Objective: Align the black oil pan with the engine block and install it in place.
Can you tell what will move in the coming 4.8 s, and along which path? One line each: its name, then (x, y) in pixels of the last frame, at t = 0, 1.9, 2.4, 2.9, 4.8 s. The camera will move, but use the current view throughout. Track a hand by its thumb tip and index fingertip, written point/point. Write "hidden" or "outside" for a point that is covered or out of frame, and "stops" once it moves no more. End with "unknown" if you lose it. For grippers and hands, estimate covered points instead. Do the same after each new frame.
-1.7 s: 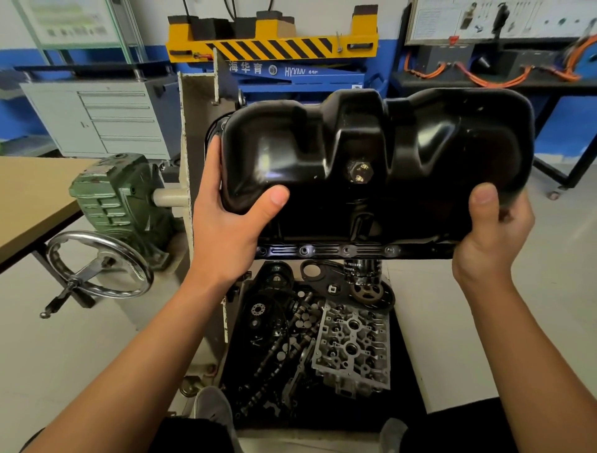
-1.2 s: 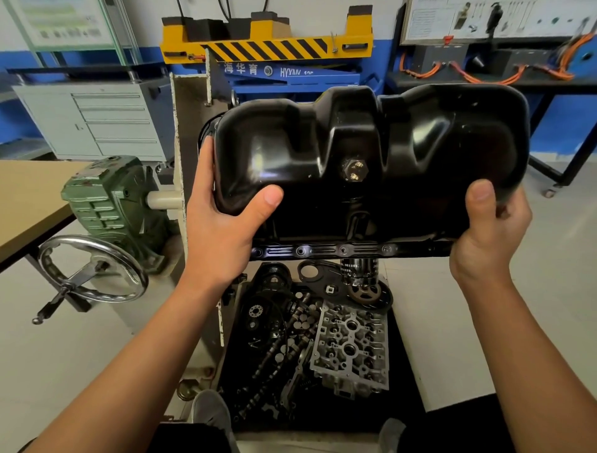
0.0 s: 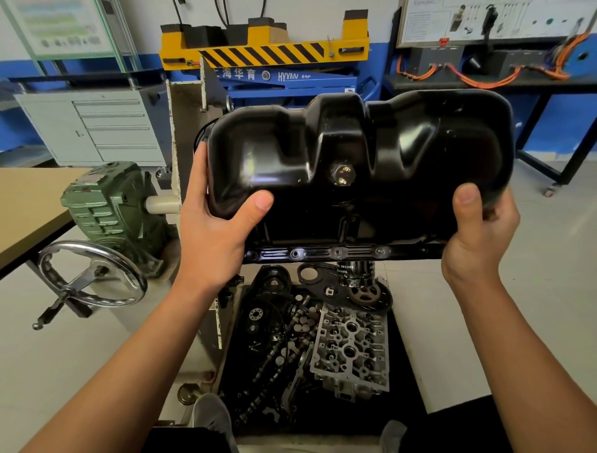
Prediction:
black oil pan: (354, 176) hidden hidden hidden outside

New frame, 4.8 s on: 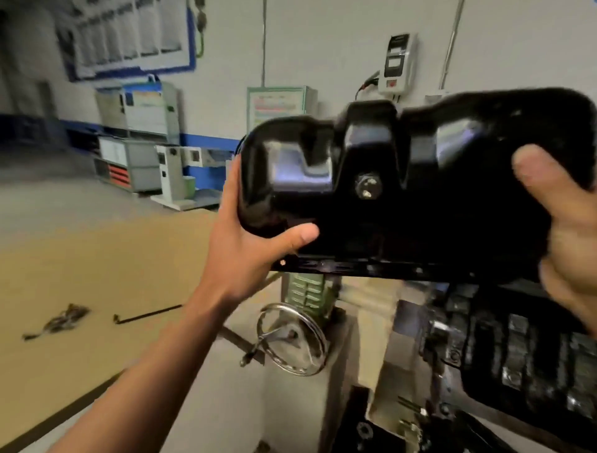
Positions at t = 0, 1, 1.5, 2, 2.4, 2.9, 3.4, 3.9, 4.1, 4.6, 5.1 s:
black oil pan: (410, 187) (174, 255) (171, 257) (171, 257) (171, 257) (171, 257) (171, 257) (187, 256) (184, 257) (189, 219) (354, 128)
left hand: (312, 230)/(265, 160) (144, 234)/(137, 238) (28, 316)/(35, 317) (54, 331)/(43, 322) (38, 332)/(36, 331) (19, 326)/(29, 328) (73, 263)/(66, 269) (123, 229)/(123, 264) (121, 226)/(123, 265) (95, 213)/(118, 239) (204, 130)/(233, 155)
right hand: (518, 154)/(519, 131) (216, 223)/(227, 230) (182, 244)/(184, 231) (104, 312)/(98, 311) (126, 314)/(120, 315) (135, 319)/(130, 321) (199, 233)/(193, 233) (232, 218)/(224, 235) (226, 223)/(227, 234) (217, 184)/(231, 167) (446, 73)/(459, 44)

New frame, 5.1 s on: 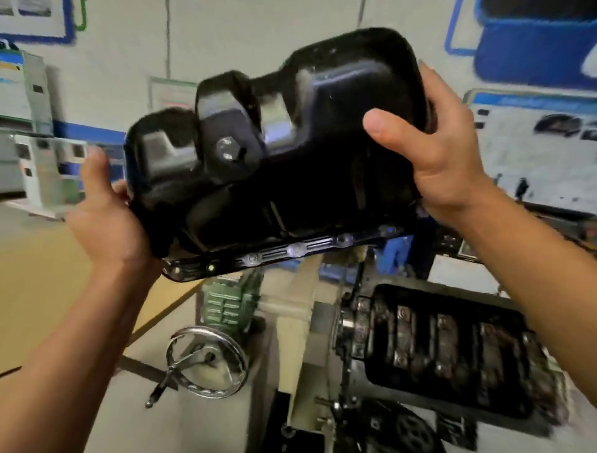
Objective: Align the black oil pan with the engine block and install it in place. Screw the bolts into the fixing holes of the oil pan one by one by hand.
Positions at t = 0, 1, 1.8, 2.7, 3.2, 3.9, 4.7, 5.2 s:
black oil pan: (280, 159) (509, 352) (513, 369) (513, 371) (512, 368) (511, 371) stops
left hand: (99, 146)/(141, 176) (407, 303)/(387, 346) (436, 332)/(395, 305) (421, 324)/(392, 305) (422, 324)/(393, 305) (363, 352)/(375, 359) outside outside
right hand: (361, 118)/(370, 88) outside/(593, 335) (566, 419)/outside (510, 413)/(518, 292) (511, 415)/(518, 295) stops

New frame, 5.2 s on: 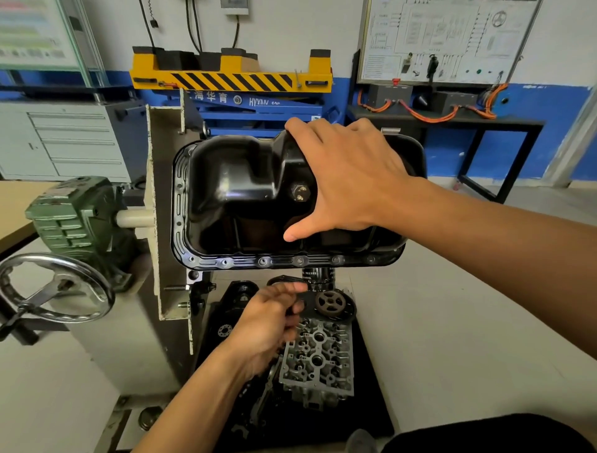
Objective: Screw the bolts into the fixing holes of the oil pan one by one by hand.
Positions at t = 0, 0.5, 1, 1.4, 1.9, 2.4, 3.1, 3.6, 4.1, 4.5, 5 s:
left hand: (290, 295)/(306, 289) (305, 261)/(297, 265) (309, 255)/(305, 256) (308, 261)/(304, 259) (306, 261)/(300, 260) (312, 253)/(304, 265) (313, 254)/(300, 259) (311, 262)/(299, 251) (307, 258)/(302, 260) (302, 258)/(300, 257) (304, 256)/(301, 255)

